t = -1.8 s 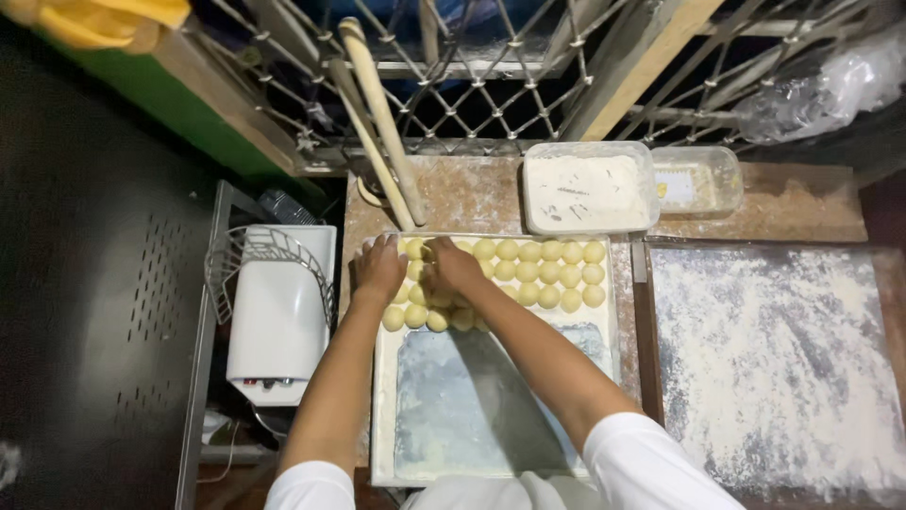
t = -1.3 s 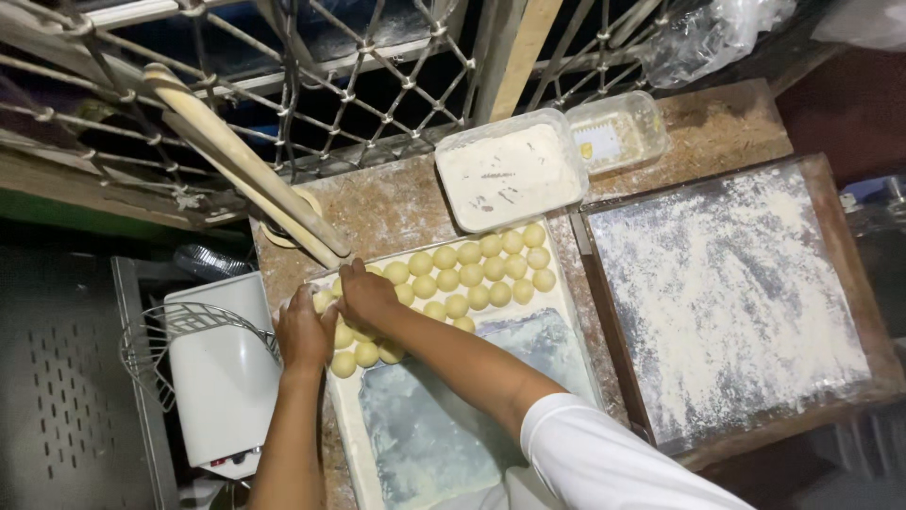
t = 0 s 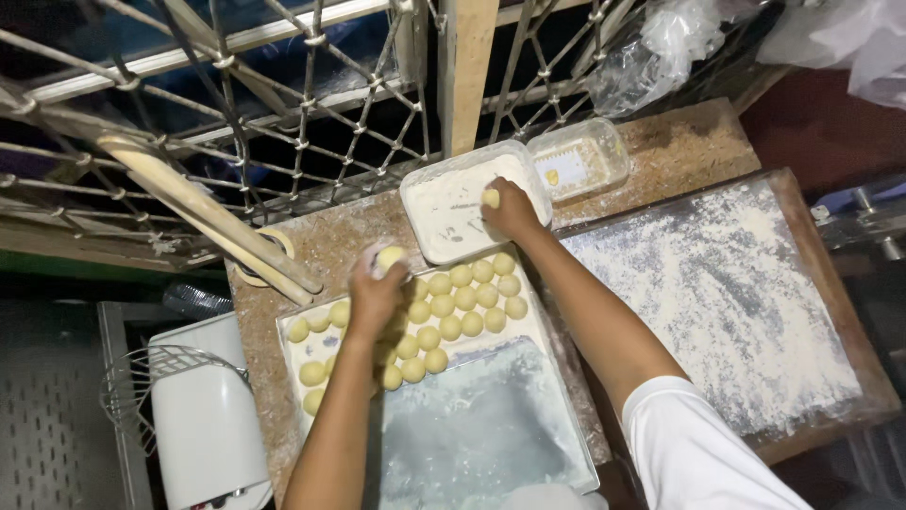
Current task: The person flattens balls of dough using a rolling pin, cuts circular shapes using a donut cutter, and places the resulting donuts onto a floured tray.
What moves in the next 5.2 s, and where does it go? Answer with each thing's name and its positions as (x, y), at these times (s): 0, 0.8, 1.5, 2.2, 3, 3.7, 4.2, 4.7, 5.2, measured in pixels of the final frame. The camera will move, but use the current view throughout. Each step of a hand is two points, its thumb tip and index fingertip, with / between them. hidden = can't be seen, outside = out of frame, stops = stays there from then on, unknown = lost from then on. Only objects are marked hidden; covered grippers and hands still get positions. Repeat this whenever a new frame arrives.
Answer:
dough ball: (389, 259) (444, 232) (465, 226) (453, 220) (441, 424) stops
dough ball: (491, 197) (491, 207) (490, 214) (497, 210) (487, 313) (478, 399) stops
dough ball: (341, 313) (341, 313) (341, 313) (341, 313) hidden hidden hidden (326, 318) (438, 188)
left hand: (407, 263)/(389, 242) (461, 234)/(455, 231) (477, 232)/(469, 223) (467, 220)/(455, 211) (303, 337)/(294, 313) (287, 342)/(296, 327) (315, 349)/(302, 331) (320, 352)/(310, 330) (304, 354)/(270, 324)
right hand: (483, 206)/(488, 188) (493, 231)/(486, 215) (487, 232)/(492, 213) (497, 226)/(489, 205) (333, 338)/(315, 317) (316, 337)/(307, 323) (351, 303)/(353, 297) (332, 337)/(330, 309) (433, 202)/(433, 181)

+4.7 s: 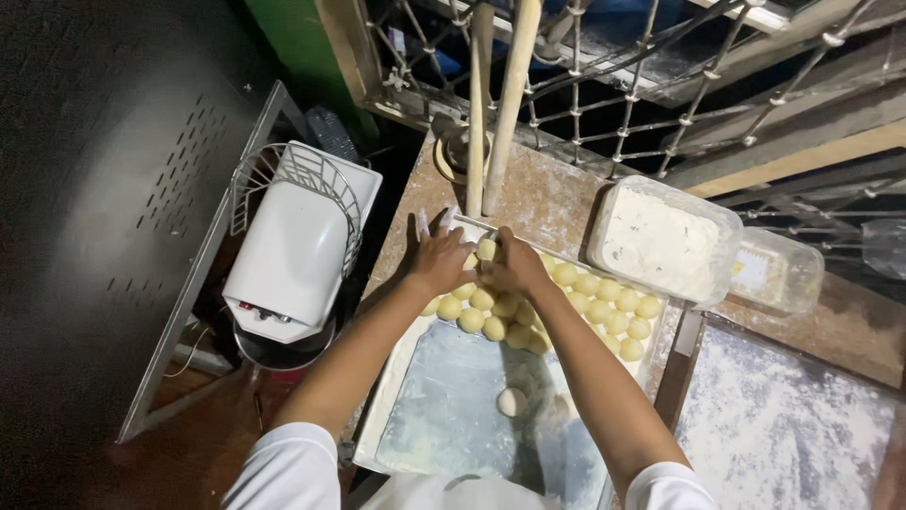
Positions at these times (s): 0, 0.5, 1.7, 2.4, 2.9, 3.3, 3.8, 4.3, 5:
dough ball: (511, 402) (511, 402) (511, 402) (511, 402) (513, 403) (517, 399) (519, 402) (529, 407) (528, 406)
dough ball: (571, 409) (571, 409) (571, 409) (569, 422) (568, 432) (568, 429) (569, 437) (566, 423) (577, 424)
dough ball: (487, 249) (656, 215) (634, 239) (467, 393) (457, 378) (457, 378) (457, 378) (457, 378) (481, 396)
left hand: (477, 276)/(475, 251) (491, 275)/(482, 230) (454, 378)/(448, 352) (468, 415)/(478, 383) (510, 439)/(519, 395) (518, 424)/(535, 401) (525, 428)/(546, 409) (530, 428)/(549, 408) (481, 421)/(505, 390)
right hand: (485, 269)/(497, 245) (644, 223)/(658, 206) (627, 242)/(636, 230) (543, 428)/(545, 390) (562, 445)/(574, 415) (564, 439)/(569, 411) (568, 448)/(568, 421) (567, 439)/(568, 412) (579, 442)/(580, 415)

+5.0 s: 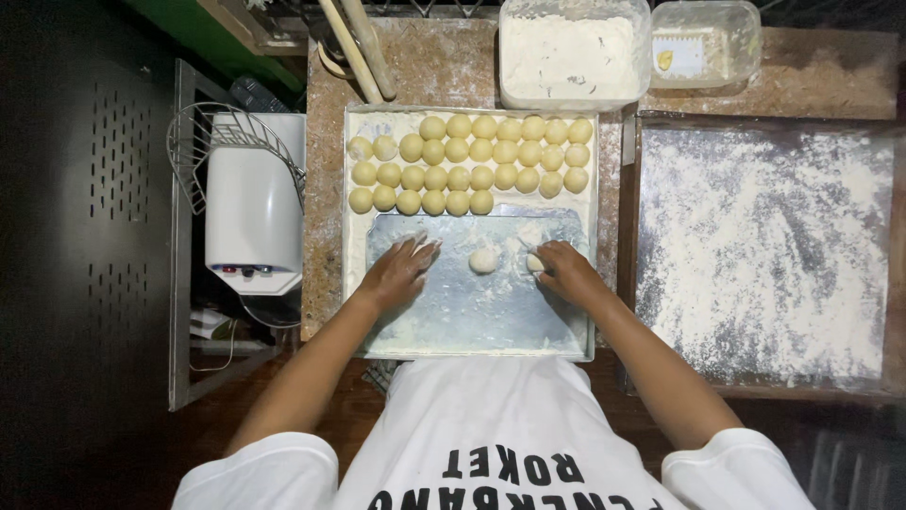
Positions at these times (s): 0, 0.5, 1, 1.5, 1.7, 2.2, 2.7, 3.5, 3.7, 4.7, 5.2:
thin wooden rolling pin: (350, 45) (350, 45) (350, 45) (350, 45) (350, 45) outside (321, 73) (476, 256) (475, 257) (483, 252) (485, 230)
left hand: (426, 277)/(440, 242) (422, 270)/(438, 244) (426, 267)/(443, 242) (434, 269)/(440, 230) (395, 150)/(376, 119) (342, 24)/(343, 34) (361, 149)/(354, 148) (429, 237)/(421, 242) (428, 238)/(421, 241) (461, 229)/(451, 200) (472, 195)/(445, 160)
right hand: (541, 278)/(536, 253) (539, 279)/(533, 252) (536, 277)/(529, 251) (537, 278)/(533, 245) (534, 271)/(533, 234) (534, 275)/(537, 235) (549, 281)/(573, 243) (552, 247)/(557, 257) (549, 250)/(554, 257) (520, 254)/(541, 228) (526, 214)/(549, 179)

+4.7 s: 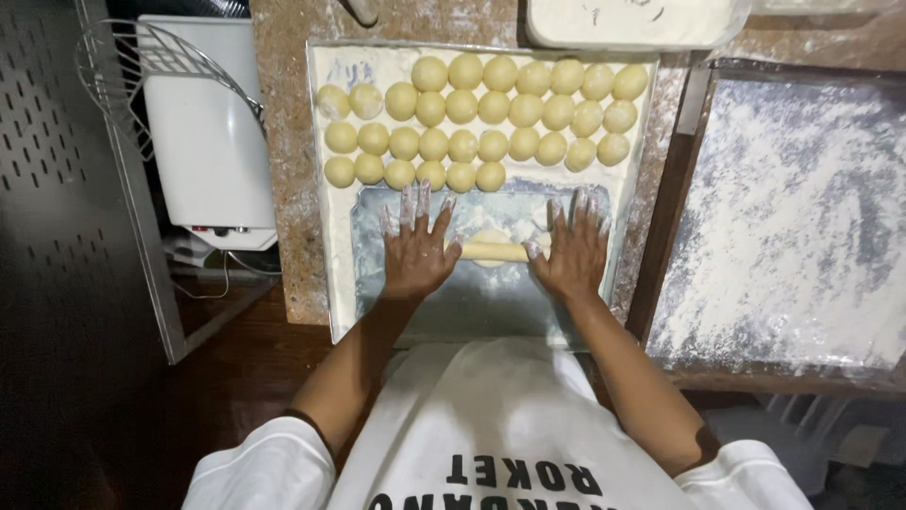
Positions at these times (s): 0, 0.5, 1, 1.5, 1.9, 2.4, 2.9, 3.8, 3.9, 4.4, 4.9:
thin wooden rolling pin: (488, 251) (492, 226) (491, 258) (495, 246) (492, 265) (491, 246) (495, 260) (489, 336) stops
left hand: (463, 244)/(452, 202) (479, 197)/(446, 145) (487, 279)/(447, 214) (490, 244)/(452, 174) (488, 283)/(453, 225) (488, 257)/(448, 190) (502, 295)/(468, 228) (408, 257)/(406, 245) (410, 261)/(410, 246) (480, 293)/(485, 260) (480, 305)/(490, 288)
right hand: (531, 246)/(559, 214) (543, 201)/(576, 158) (529, 279)/(560, 236) (530, 237)/(567, 201) (529, 269)/(564, 228) (531, 239)/(567, 207) (536, 280)/(566, 237) (493, 256)/(497, 245) (493, 255)/(496, 239) (558, 264)/(555, 233) (565, 263)/(567, 255)

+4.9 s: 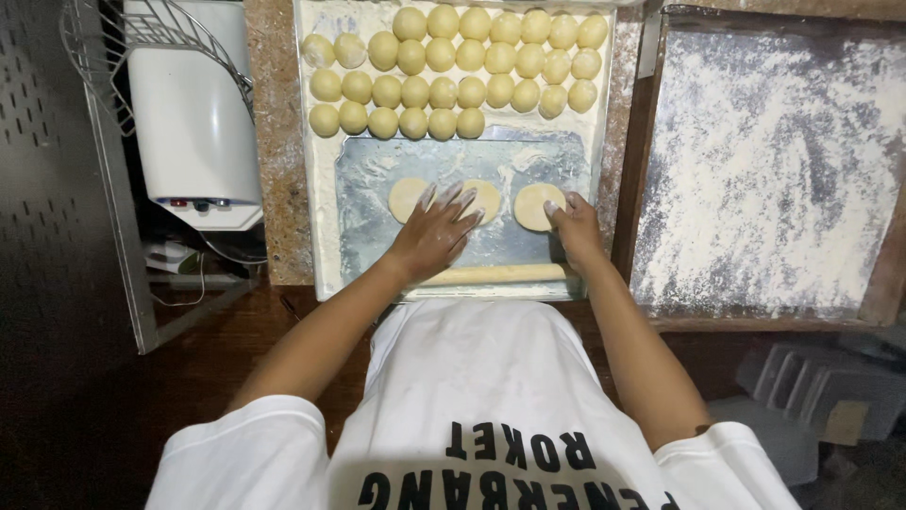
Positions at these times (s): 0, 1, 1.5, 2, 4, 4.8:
thin wooden rolling pin: (484, 273) (481, 196) (486, 178) (474, 240) (460, 271) (460, 271)
left hand: (468, 236)/(478, 220) (475, 206)/(463, 139) (482, 158)/(454, 87) (469, 307)/(457, 238) outside outside
right hand: (548, 201)/(550, 197) (509, 205)/(542, 166) (525, 180)/(566, 137) (529, 273)/(559, 223) unknown

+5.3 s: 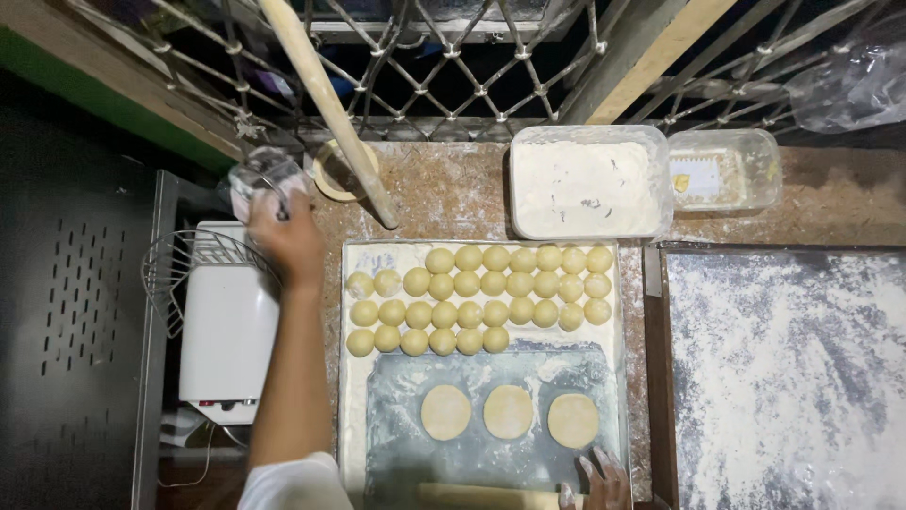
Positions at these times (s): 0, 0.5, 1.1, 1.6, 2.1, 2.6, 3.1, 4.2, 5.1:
metal donut cutter: (265, 181) (479, 189) (488, 211) stops
cream-colored ring mold: (343, 170) (343, 170) (343, 169) (348, 330) (454, 442) (426, 394) (412, 416) (437, 425) (431, 426)
dough ball: (444, 412) (444, 412) (444, 412) (444, 412) (444, 412) (426, 379) (412, 398) (438, 410) (424, 408)
left hand: (306, 186)/(293, 189) (488, 215)/(489, 202) (360, 202)/(349, 184) (361, 370)/(352, 359) (466, 478)/(452, 418) (461, 445)/(419, 392) (458, 453)/(408, 406) (459, 448)/(413, 397) (466, 449)/(424, 402)
right hand: (569, 480)/(582, 458) (566, 479)/(581, 457) (570, 482)/(583, 459) (564, 488)/(582, 462) (569, 493)/(592, 468) (575, 481)/(601, 464) (571, 491)/(600, 468) stops

